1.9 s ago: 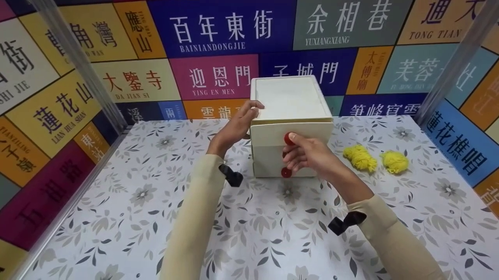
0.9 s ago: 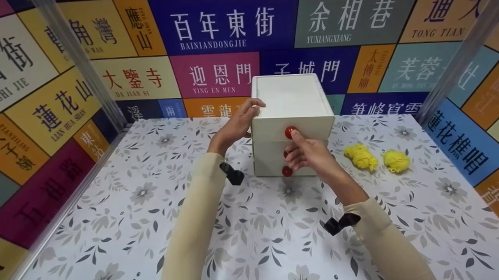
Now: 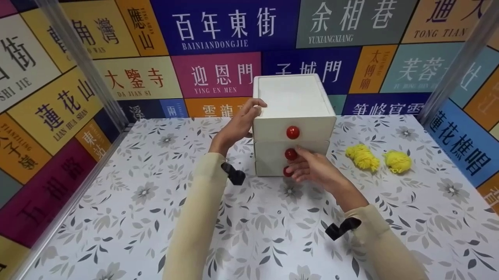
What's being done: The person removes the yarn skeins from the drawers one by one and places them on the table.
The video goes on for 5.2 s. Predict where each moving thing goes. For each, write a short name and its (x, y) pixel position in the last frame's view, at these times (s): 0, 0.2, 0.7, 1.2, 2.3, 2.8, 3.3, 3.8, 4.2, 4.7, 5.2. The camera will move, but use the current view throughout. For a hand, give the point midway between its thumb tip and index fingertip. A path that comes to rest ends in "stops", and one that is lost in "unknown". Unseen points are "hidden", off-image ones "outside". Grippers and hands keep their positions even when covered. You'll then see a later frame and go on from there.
white middle drawer with red knob: (291, 152) (291, 152) (292, 153) (293, 158) (295, 170) (296, 175) (297, 178) (297, 182) stops
right hand: (297, 152) (292, 151) (292, 151) (291, 159) (294, 182) (297, 192) (298, 201) (298, 208) (298, 211) (300, 220) (303, 196)

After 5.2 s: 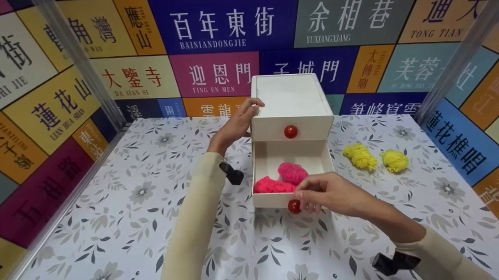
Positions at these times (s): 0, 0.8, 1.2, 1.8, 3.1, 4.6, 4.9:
round pink yarn skein: (292, 173) (292, 173) (291, 172) (295, 170) (347, 154) (370, 172) (369, 176)
right hand: (301, 195) (296, 168) (294, 169) (301, 166) (355, 147) (372, 169) (370, 173)

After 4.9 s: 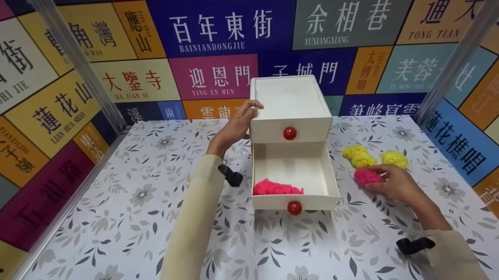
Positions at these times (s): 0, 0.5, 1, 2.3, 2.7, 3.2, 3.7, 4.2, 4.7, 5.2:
long neon pink yarn skein: (276, 188) (276, 188) (276, 188) (276, 188) (276, 188) (276, 188) (276, 188) (274, 188) (280, 183) (301, 169)
right hand: (370, 174) (368, 172) (373, 154) (322, 152) (303, 160) (291, 169) (280, 179) (281, 185) (284, 177) (304, 160)

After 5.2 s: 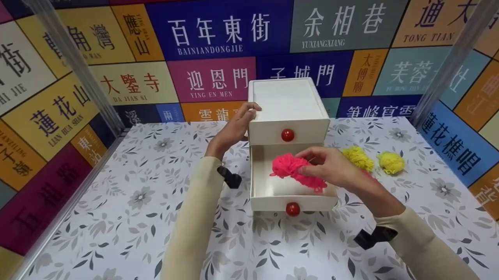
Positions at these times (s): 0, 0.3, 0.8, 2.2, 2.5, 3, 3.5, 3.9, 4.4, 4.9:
long neon pink yarn skein: (299, 170) (320, 162) (351, 163) (405, 179) stops
right hand: (302, 161) (325, 152) (359, 155) (407, 167) (407, 170) (407, 167) (404, 150) (379, 149) (351, 167) (321, 199)

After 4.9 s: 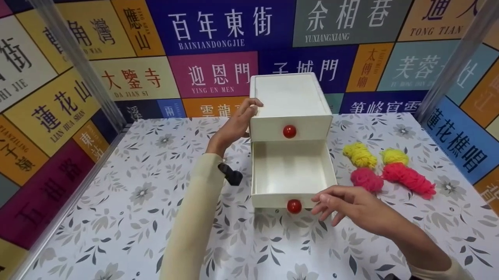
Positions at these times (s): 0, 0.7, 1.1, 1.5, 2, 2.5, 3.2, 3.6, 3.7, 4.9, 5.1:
white middle drawer with red knob: (294, 183) (294, 183) (294, 183) (295, 182) (294, 178) (293, 174) (291, 165) (290, 161) (290, 160) (289, 151) (289, 151)
right hand: (323, 196) (297, 212) (291, 207) (292, 204) (292, 195) (292, 188) (290, 173) (289, 165) (289, 164) (289, 150) (289, 150)

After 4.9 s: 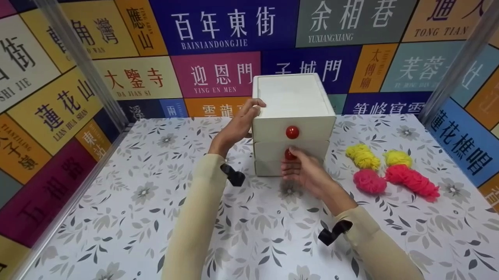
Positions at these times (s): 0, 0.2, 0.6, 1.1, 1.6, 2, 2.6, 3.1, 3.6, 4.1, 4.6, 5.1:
white bottom drawer with red knob: (285, 170) (285, 170) (285, 170) (285, 170) (285, 170) (285, 170) (287, 169) (287, 170) (286, 172) (286, 176) (290, 183) (289, 183)
right hand: (291, 150) (291, 150) (293, 153) (301, 163) (296, 169) (291, 168) (291, 167) (290, 171) (289, 176) (289, 181) (289, 192) (290, 195)

